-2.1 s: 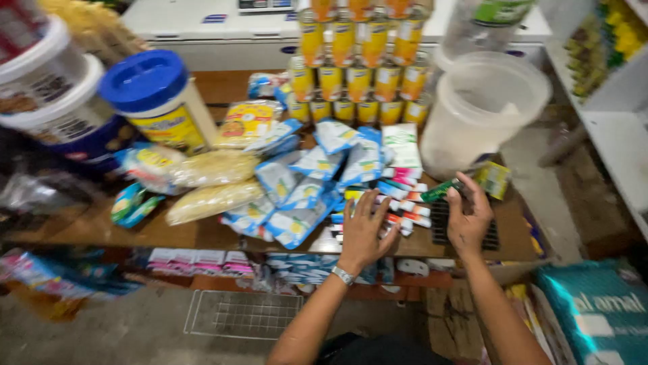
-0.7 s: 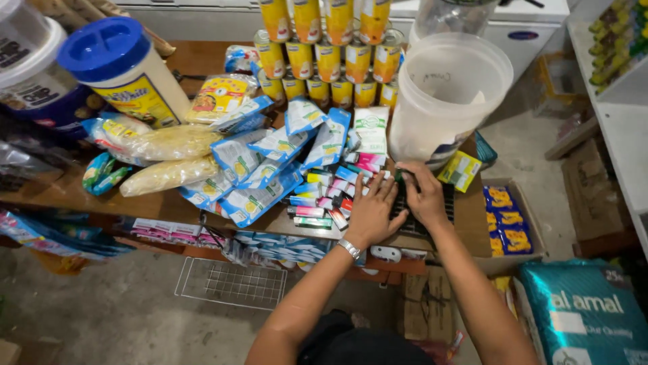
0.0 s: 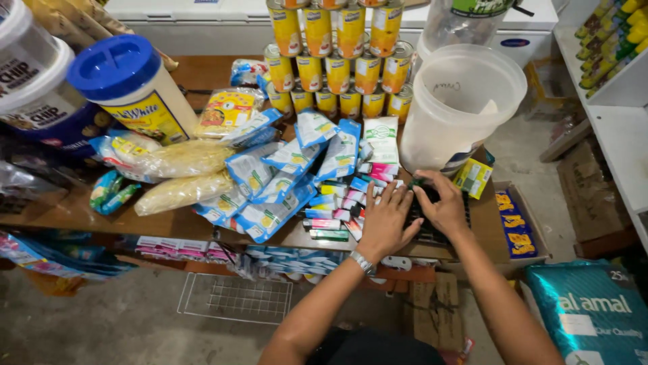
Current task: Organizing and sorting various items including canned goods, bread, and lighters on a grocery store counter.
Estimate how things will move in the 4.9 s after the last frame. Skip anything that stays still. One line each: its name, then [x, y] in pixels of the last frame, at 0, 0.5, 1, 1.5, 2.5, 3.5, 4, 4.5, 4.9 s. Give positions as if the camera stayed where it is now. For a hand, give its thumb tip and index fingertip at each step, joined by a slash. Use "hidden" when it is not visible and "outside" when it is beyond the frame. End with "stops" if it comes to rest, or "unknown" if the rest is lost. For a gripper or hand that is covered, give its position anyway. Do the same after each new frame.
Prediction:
green lighter: [329, 235] [332, 237] [323, 241] [336, 237] [429, 179] stops
left hand: [421, 222]/[408, 191] [328, 237]/[326, 225] [317, 247]/[311, 231] [327, 244]/[327, 227] [419, 199]/[433, 166] [416, 195]/[430, 164] [415, 179]/[414, 148] [325, 204]/[325, 193] [331, 201]/[330, 188]
right hand: [417, 188]/[420, 173] [379, 220]/[378, 214] [328, 249]/[329, 236] [339, 244]/[335, 230] [434, 185]/[439, 168] [431, 187]/[432, 170] [428, 189]/[436, 166] [362, 188]/[363, 180] [349, 190]/[350, 178]

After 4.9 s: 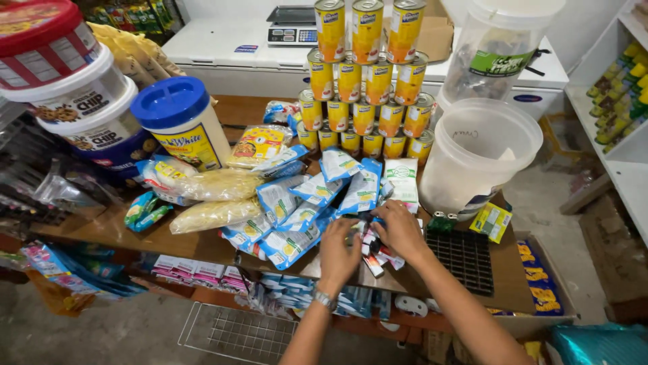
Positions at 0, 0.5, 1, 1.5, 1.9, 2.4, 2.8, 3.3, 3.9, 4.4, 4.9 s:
blue lighter: [373, 219] [422, 217] [435, 221] [440, 220] hidden hidden hidden [436, 226] stops
blue lighter: hidden hidden hidden hidden hidden hidden hidden hidden hidden [383, 232] [426, 235]
left hand: [357, 234]/[356, 222] [414, 224]/[419, 197] [422, 232]/[438, 202] [428, 235]/[439, 201] [435, 242]/[441, 206] [440, 242]/[442, 208] [440, 240]/[440, 205] [342, 242]/[341, 232] [344, 242]/[341, 224] [366, 240]/[362, 230] [426, 240]/[416, 242]
right hand: [374, 226]/[375, 214] [427, 217]/[432, 201] [443, 225]/[449, 213] [445, 230]/[448, 217] [448, 231]/[448, 217] [452, 230]/[453, 220] [456, 231]/[453, 217] [367, 235]/[363, 225] [349, 234]/[348, 224] [398, 237]/[399, 229] [436, 250]/[439, 237]

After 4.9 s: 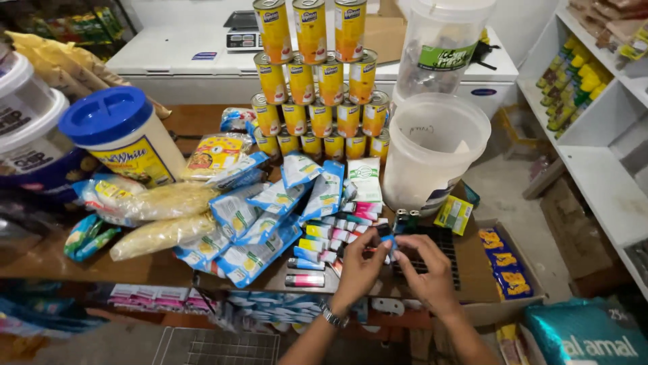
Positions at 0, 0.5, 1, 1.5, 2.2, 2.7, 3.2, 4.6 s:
blue lighter: [387, 238] [403, 238] stops
left hand: [388, 243]/[379, 246] [407, 245]/[408, 229] [400, 253]/[395, 224] [405, 256]/[393, 223] [407, 245]/[406, 229] [398, 247]/[393, 220] [409, 261]/[392, 224] [296, 284]/[279, 266]
right hand: [397, 253]/[399, 240] [417, 240]/[417, 228] [411, 234]/[413, 223] [410, 233]/[412, 223] [418, 237]/[414, 220] [414, 234]/[414, 222] [411, 236]/[409, 221] [303, 275]/[302, 263]

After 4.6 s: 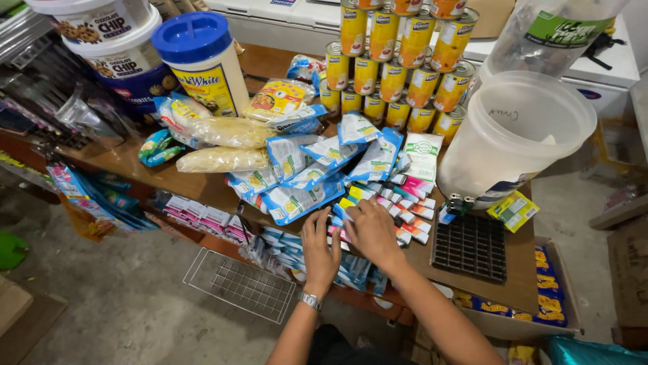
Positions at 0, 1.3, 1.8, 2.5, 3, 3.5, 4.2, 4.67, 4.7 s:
blue lighter: [342, 214] [462, 220] [455, 212] [456, 211] [449, 219] stops
blue lighter: [343, 220] [343, 220] [343, 220] [343, 220] [343, 220] [343, 220] [343, 226] [409, 222] [414, 222]
left hand: [338, 228]/[326, 208] [469, 222]/[471, 207] [455, 217]/[448, 194] [464, 218]/[449, 195] [425, 212]/[401, 178] [333, 217]/[327, 198] [340, 217]/[341, 203] [413, 216]/[409, 191] [419, 217]/[416, 191]
right hand: [346, 222]/[348, 211] [476, 229]/[482, 206] [467, 222]/[473, 206] [466, 216]/[468, 201] [463, 215]/[467, 205] [349, 228]/[350, 221] [348, 227]/[353, 209] [412, 226]/[425, 197] [417, 225]/[432, 196]

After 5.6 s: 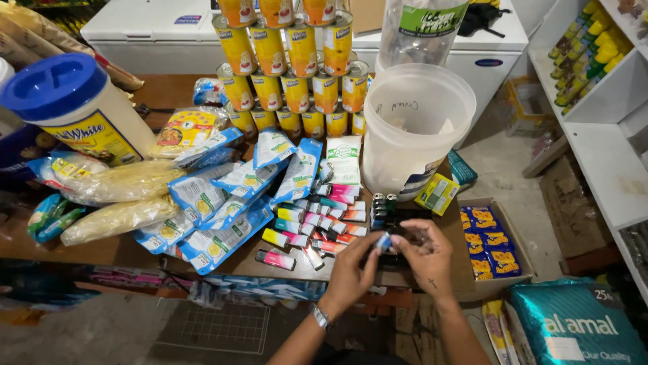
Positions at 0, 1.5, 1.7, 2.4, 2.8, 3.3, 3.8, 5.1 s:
blue lighter: [385, 241] hidden hidden hidden hidden hidden hidden [374, 229]
blue lighter: hidden hidden hidden hidden [292, 176] [288, 173] [318, 166] [310, 191]
blue Coco Mama pouch: [301, 170] [299, 161] [297, 152] [290, 153] [277, 147] [271, 144] [271, 147] [281, 167]
left hand: [377, 251]/[380, 234] [309, 194]/[300, 180] [288, 162]/[283, 154] [277, 172]/[267, 161] [260, 158]/[255, 145] [256, 160]/[249, 144] [264, 169]/[251, 147] [324, 217]/[314, 196]
right hand: [396, 240]/[403, 224] [344, 235]/[344, 227] [334, 232]/[332, 224] [321, 191]/[320, 176] [289, 174]/[306, 161] [285, 179]/[302, 160] [314, 163]/[322, 142] [331, 197]/[328, 177]

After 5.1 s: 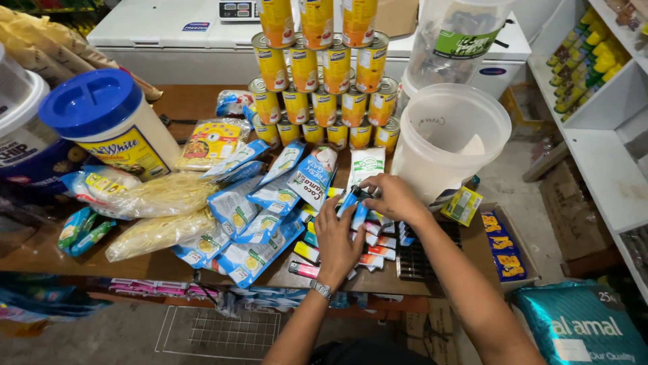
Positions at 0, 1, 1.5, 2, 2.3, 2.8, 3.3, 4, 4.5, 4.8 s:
blue lighter: [349, 201] [417, 239] [413, 242] [409, 244] [409, 237] stops
blue lighter: [360, 215] [360, 215] [360, 215] [360, 215] [360, 215] [359, 219] [414, 242] stops
left hand: [363, 226]/[353, 205] [417, 248]/[416, 234] [406, 250]/[403, 243] [402, 253]/[400, 243] [363, 227]/[355, 214] [364, 226]/[360, 222] [405, 254]/[410, 246] [402, 259]/[401, 233] [420, 281]/[395, 231] [425, 281]/[396, 231]
right hand: [366, 206]/[362, 186] [428, 244]/[423, 227] [424, 242]/[425, 237] [421, 248]/[419, 238] [411, 245]/[411, 235] [398, 230]/[397, 220] [421, 243]/[419, 228] [418, 248]/[421, 240] [424, 247]/[420, 235] [422, 252]/[413, 238]

